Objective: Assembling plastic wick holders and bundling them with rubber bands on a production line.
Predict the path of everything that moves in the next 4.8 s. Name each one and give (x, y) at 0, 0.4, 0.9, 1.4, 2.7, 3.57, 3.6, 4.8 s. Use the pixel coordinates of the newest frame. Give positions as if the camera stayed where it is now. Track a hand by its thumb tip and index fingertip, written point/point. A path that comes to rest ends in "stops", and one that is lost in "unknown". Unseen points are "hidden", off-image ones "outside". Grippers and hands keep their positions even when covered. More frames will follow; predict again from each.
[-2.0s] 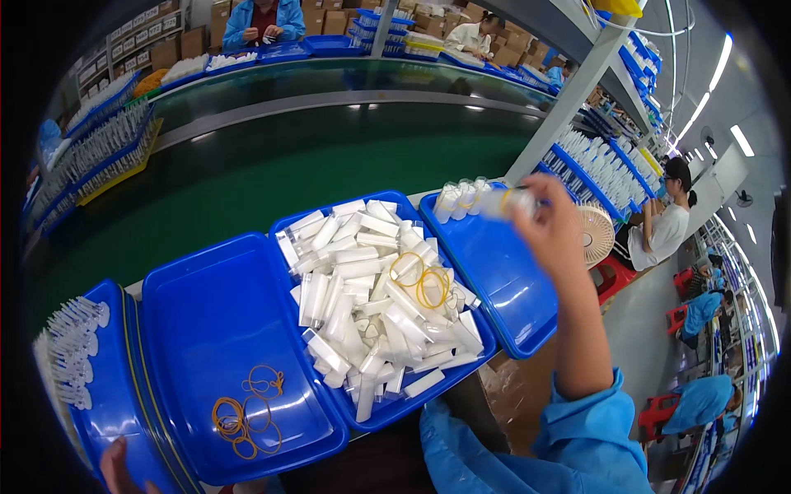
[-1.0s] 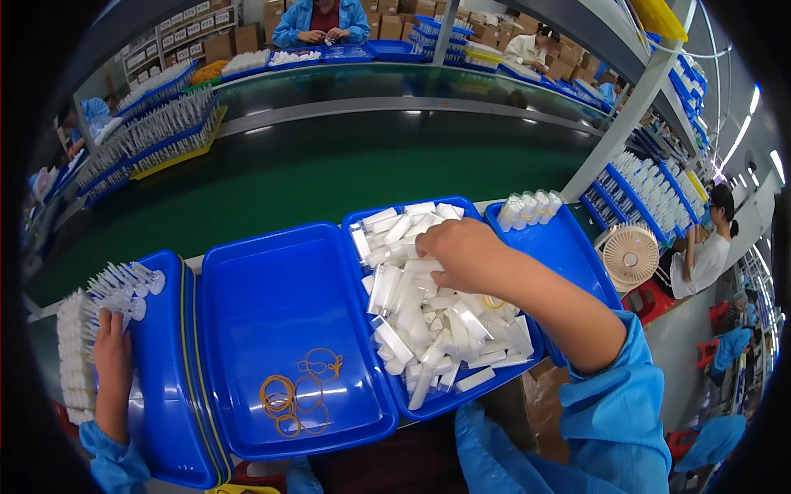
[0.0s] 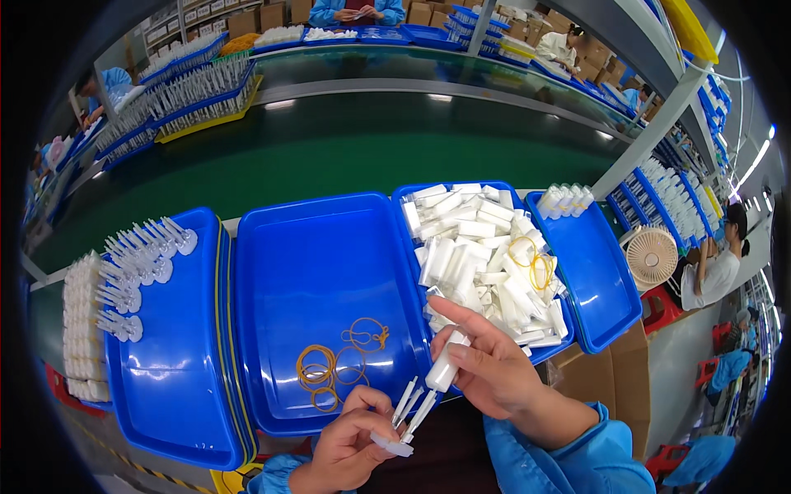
pronged plastic wick holder: (400, 429) (399, 425) (401, 428) (401, 422) (418, 408) (414, 435) (413, 439) (390, 409)
white wick in clear sleeve: (447, 362) (455, 369) (451, 396) (422, 406) (438, 399) hidden hidden (411, 398)
white wick in clear sleeve: hidden hidden hidden hidden (457, 339) (435, 421) (433, 426) (392, 386)
left hand: (397, 450)/(389, 435) (395, 442)/(387, 426) (399, 447)/(396, 430) (401, 443)/(385, 424) (423, 431)/(422, 432) (413, 446)/(402, 439) (413, 449)/(402, 440) (397, 434)/(397, 425)
right hand: (454, 352)/(434, 304) (466, 343)/(435, 313) (461, 390)/(444, 347) (481, 296)/(457, 280) (460, 329)/(434, 294) (441, 411)/(435, 403) (435, 419)/(430, 409) (427, 357)/(393, 352)

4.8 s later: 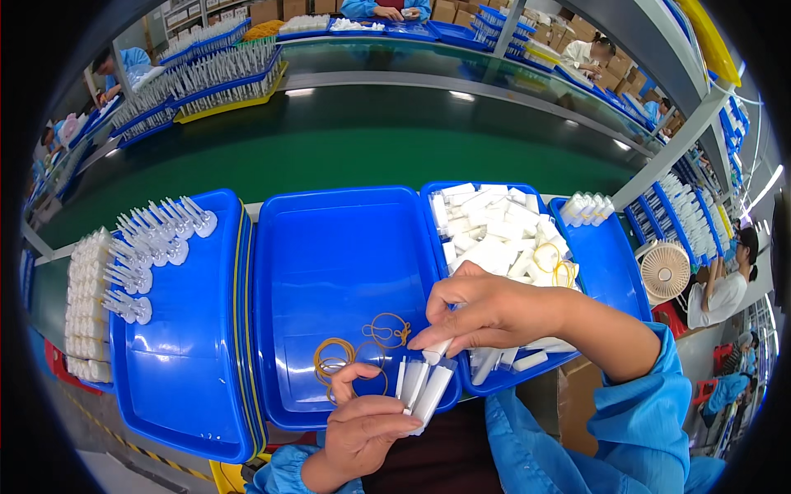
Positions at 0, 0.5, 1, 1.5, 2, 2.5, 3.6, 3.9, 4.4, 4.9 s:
pronged plastic wick holder: (412, 406) (422, 414) (436, 424) (437, 428) (427, 439) (413, 411) (432, 422) (435, 430) (405, 473) (357, 431)
white wick in clear sleeve: (433, 395) (447, 406) hidden hidden hidden hidden hidden hidden hidden hidden
white wick in clear sleeve: (414, 383) (428, 393) (436, 403) (433, 404) hidden hidden hidden hidden hidden hidden
white wick in clear sleeve: (438, 348) (468, 352) (479, 381) (474, 391) (440, 428) (425, 388) (456, 406) hidden hidden hidden
white wick in clear sleeve: hidden hidden hidden hidden hidden hidden (462, 359) (459, 389) hidden hidden
left hand: (415, 432)/(417, 423) (424, 438)/(430, 437) (431, 449)/(441, 453) (433, 449)/(443, 455) (427, 434)/(412, 425) (419, 431)/(408, 419) (438, 444)/(441, 434) (440, 453)/(431, 427) outside/(435, 425) (403, 455)/(386, 437)
right hand: (453, 355)/(420, 349) (470, 361)/(462, 349) (478, 376)/(477, 374) (466, 384)/(468, 377) (440, 423)/(431, 409) (469, 251)/(453, 243) (464, 351)/(435, 304) (456, 387)/(427, 345) outside (386, 313)/(381, 306)

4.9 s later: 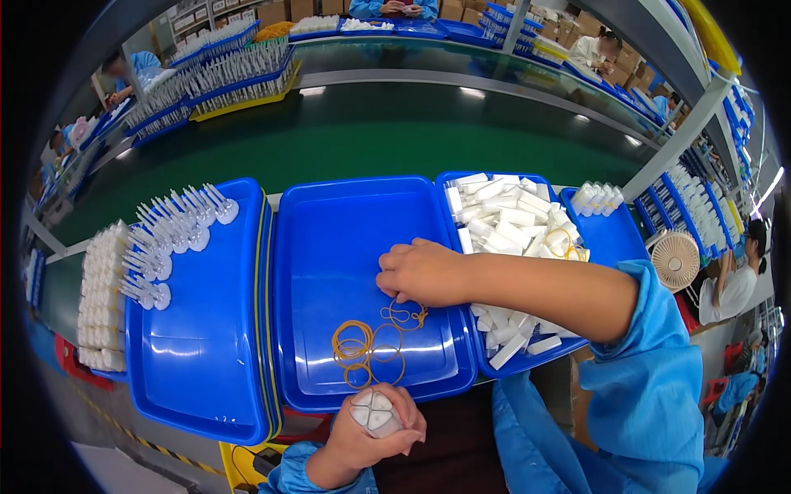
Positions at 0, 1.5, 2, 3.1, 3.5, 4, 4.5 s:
pronged plastic wick holder: (374, 412) (431, 405) (528, 372) (622, 200) stops
pronged plastic wick holder: hidden hidden (187, 302) (136, 303) (131, 303) (335, 403) (422, 366)
yellow rubber band: (404, 312) (468, 370) hidden hidden hidden hidden hidden
white wick in clear sleeve: hidden hidden hidden hidden hidden (497, 394) (457, 375)
left hand: (420, 435)/(403, 418) (463, 408)/(366, 321) (432, 452)/(446, 395) (147, 285)/(149, 272) (141, 315)/(143, 307) (312, 422)/(301, 415) (404, 382)/(408, 354)
right hand: (403, 299)/(398, 292) (504, 398)/(468, 332) (550, 391)/(552, 354) (569, 186)/(570, 168) (521, 222)/(506, 204) (484, 419)/(457, 363) (443, 390)/(431, 344)

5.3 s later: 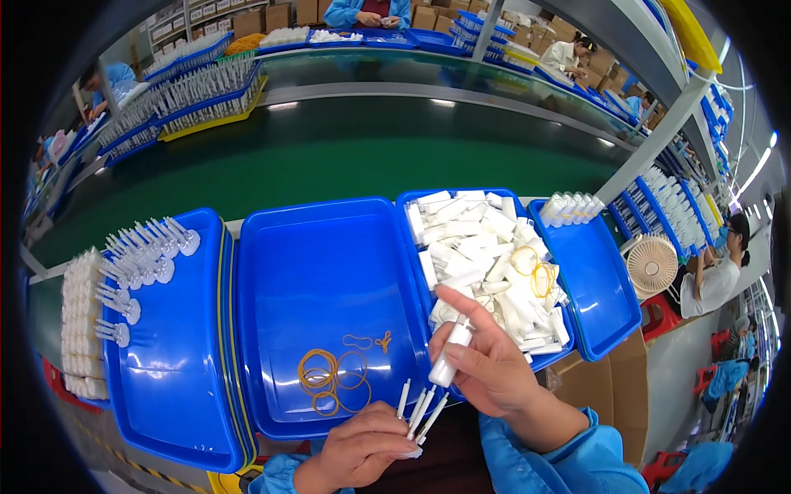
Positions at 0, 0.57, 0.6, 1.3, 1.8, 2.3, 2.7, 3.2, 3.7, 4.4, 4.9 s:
pronged plastic wick holder: (414, 426) (416, 428) (418, 427) (403, 422) (404, 415) (418, 414) (420, 433) (409, 427) (404, 418) (420, 418) (433, 441)
white wick in clear sleeve: (450, 354) (451, 407) (453, 410) (406, 399) (418, 402) (436, 411) (431, 407) (426, 402) hidden hidden hidden
white wick in clear sleeve: hidden hidden hidden hidden (460, 276) (444, 356) (455, 401) (410, 405) (420, 406) hidden hidden
white wick in clear sleeve: hidden hidden hidden hidden hidden hidden hidden hidden (451, 266) (446, 371) (454, 413)
left hand: (413, 449)/(410, 446) (408, 459)/(411, 461) (410, 459)/(413, 463) (400, 439)/(389, 433) (404, 439)/(396, 433) (410, 435)/(416, 436) (414, 449)/(408, 445) (410, 445)/(388, 435) (407, 445)/(397, 440) (414, 445)/(413, 442) (419, 456)/(405, 450)
right hand: (452, 351)/(441, 292) (456, 405)/(441, 354) (455, 410)/(441, 360) (478, 263)/(465, 228) (459, 275)/(451, 230) (451, 348)/(423, 300) (462, 393)/(434, 359) (442, 254)/(438, 223) (442, 264)/(424, 228) (441, 367)/(444, 349) (449, 407)/(447, 391)

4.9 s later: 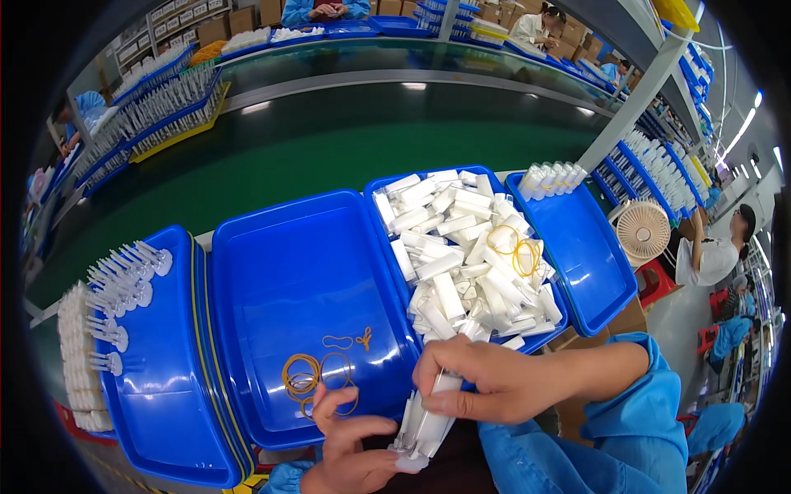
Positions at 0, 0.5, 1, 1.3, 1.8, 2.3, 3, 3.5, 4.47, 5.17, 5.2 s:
pronged plastic wick holder: (414, 447) (377, 414) (388, 420) (404, 425) (407, 430) (411, 434) (385, 443) (380, 430) (391, 417) stops
white wick in clear sleeve: (438, 414) (383, 389) (402, 400) (424, 409) (430, 414) hidden hidden hidden hidden hidden hidden
white wick in clear sleeve: hidden hidden (445, 266) (412, 347) (416, 364) (420, 401) (399, 436) (393, 436) (404, 427) stops
left hand: (410, 457)/(395, 452) (393, 436)/(361, 425) (405, 447)/(395, 440) (418, 456)/(412, 449) (417, 464)/(417, 452) (423, 462)/(416, 453) (384, 488)/(346, 380) (387, 457)/(378, 390) (395, 438)/(394, 397) stops
right hand: (430, 408)/(428, 389) (444, 235)/(435, 220) (422, 288)/(407, 239) (400, 359)/(373, 298) (415, 343)/(380, 304) (422, 401)/(387, 359) (405, 439)/(364, 398) (401, 455)/(362, 410) (424, 423)/(409, 421) (433, 428)/(417, 425) (433, 428)/(415, 424)

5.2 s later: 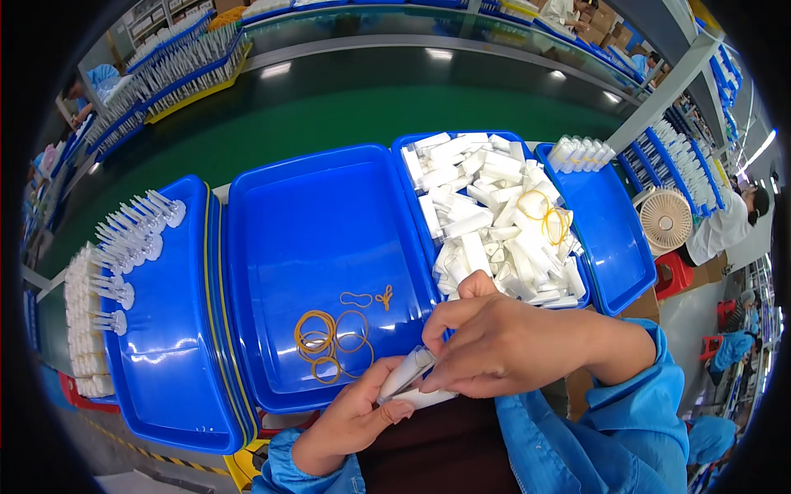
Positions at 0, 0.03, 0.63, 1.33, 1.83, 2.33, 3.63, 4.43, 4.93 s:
pronged plastic wick holder: (414, 382) (414, 382) (405, 369) (399, 415) (402, 405) (369, 365) (410, 390) (388, 399) (295, 384)
white wick in clear sleeve: (426, 396) (427, 396) (417, 376) hidden hidden hidden hidden hidden hidden
left hand: (411, 404)/(415, 364) (411, 404)/(415, 365) (411, 399)/(397, 343) (431, 428)/(429, 392) (427, 404)/(417, 387) (409, 389)/(402, 362) (438, 412)/(434, 397) (426, 424)/(408, 399) (332, 396)/(315, 374)
right hand: (454, 396)/(437, 391) (453, 395)/(436, 390) (458, 389)/(439, 354) (416, 435)/(377, 399) (424, 415)/(402, 386) (416, 383)/(364, 336) (431, 380)/(427, 370) (398, 335)/(386, 326) (350, 311)/(346, 300)

